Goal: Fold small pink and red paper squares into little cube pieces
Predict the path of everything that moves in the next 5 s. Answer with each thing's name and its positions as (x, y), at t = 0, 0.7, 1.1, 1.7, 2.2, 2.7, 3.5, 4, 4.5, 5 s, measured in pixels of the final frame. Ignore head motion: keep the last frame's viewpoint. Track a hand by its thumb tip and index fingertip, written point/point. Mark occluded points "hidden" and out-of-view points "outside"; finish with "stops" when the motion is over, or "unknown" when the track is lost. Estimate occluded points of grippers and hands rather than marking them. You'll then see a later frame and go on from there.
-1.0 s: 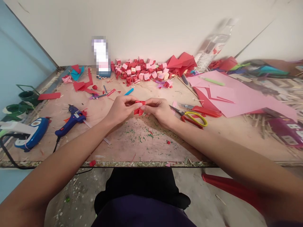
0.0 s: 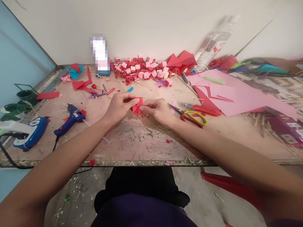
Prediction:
red folded origami paper: (137, 106) (136, 103) (136, 102) (140, 107) (140, 111) (140, 112) (139, 110) (139, 109) (141, 104) (140, 102)
left hand: (139, 100)/(139, 102) (138, 95)/(136, 99) (138, 96)/(136, 97) (139, 104)/(136, 109) (140, 104)/(135, 112) (140, 105)/(136, 113) (139, 103)/(135, 111) (138, 103)/(137, 110) (141, 105)/(140, 99) (137, 96)/(136, 104)
right hand: (137, 108)/(137, 111) (136, 109)/(136, 114) (136, 109)/(136, 113) (141, 101)/(142, 106) (139, 104)/(139, 108) (139, 107)/(139, 111) (139, 105)/(138, 109) (138, 105)/(139, 110) (141, 98)/(142, 105) (139, 105)/(139, 105)

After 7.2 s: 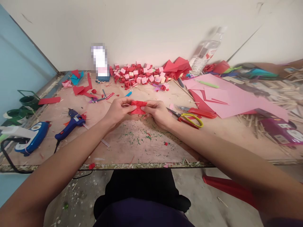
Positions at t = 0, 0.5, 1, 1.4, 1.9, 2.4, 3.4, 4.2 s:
left hand: (139, 107)/(136, 105) (136, 106)/(136, 106) (139, 106)/(136, 106) (143, 104)/(138, 108) (139, 107)/(136, 114) (136, 104)/(132, 111) (134, 104)/(134, 109) (135, 106)/(135, 107)
right hand: (139, 108)/(138, 108) (142, 109)/(137, 105) (145, 108)/(138, 105) (137, 107)/(137, 111) (136, 109)/(136, 115) (135, 111)/(132, 104) (142, 107)/(138, 106) (139, 107)/(139, 110)

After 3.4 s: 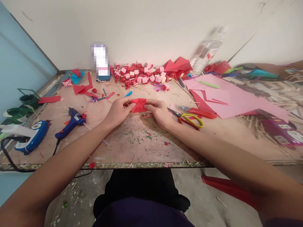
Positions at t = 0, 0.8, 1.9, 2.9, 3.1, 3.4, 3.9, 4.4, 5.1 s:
red folded origami paper: (139, 105) (140, 107) (138, 105) (134, 101) (133, 102) (136, 103) (134, 103) (135, 103) (137, 105)
left hand: (135, 104)/(135, 108) (135, 106)/(135, 106) (133, 103)/(132, 101) (134, 103)/(135, 103) (134, 103)/(136, 103) (134, 103)/(136, 103) (136, 103)/(137, 104) (139, 103)/(138, 105) (138, 105)/(140, 106)

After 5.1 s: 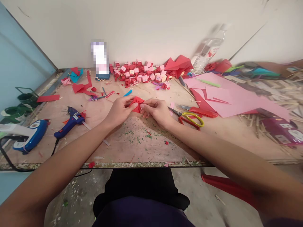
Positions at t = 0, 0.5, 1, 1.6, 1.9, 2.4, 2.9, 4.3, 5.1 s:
red folded origami paper: (137, 104) (134, 101) (136, 104) (139, 106) (138, 107) (140, 110) (140, 105) (139, 108) (138, 108)
left hand: (139, 104)/(140, 105) (132, 99)/(132, 99) (134, 105)/(131, 102) (138, 103)/(134, 103) (138, 103)/(135, 103) (140, 106)/(136, 105) (137, 107)/(135, 105) (139, 105)/(138, 100) (139, 105)/(138, 104)

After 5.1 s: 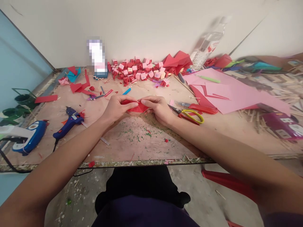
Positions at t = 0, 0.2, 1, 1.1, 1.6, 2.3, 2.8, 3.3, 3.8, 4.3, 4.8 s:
right hand: (139, 101)/(138, 102) (139, 104)/(138, 101) (137, 102)/(138, 106) (137, 102)/(138, 107) (137, 103)/(138, 108) (137, 105)/(138, 109) (138, 102)/(137, 101) (139, 106)/(138, 102) (137, 105)/(136, 106) (136, 104)/(139, 108) (137, 105)/(138, 105)

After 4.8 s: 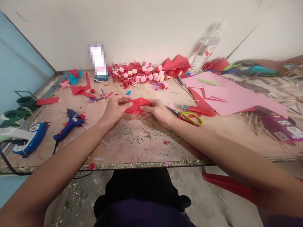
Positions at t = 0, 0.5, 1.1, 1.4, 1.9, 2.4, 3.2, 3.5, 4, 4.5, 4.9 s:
left hand: (133, 104)/(132, 101) (134, 105)/(134, 103) (135, 103)/(135, 104) (138, 106)/(136, 104) (137, 105)/(134, 107) (134, 105)/(132, 108) (136, 108)/(137, 105) (136, 106)/(138, 104) (135, 104)/(135, 105) (136, 104)/(134, 106) (137, 107)/(137, 107)
right hand: (137, 108)/(138, 107) (139, 107)/(139, 106) (139, 107)/(137, 103) (137, 106)/(136, 105) (136, 106)/(138, 108) (137, 104)/(140, 110) (139, 100)/(142, 107) (139, 101)/(139, 105) (139, 106)/(139, 106) stops

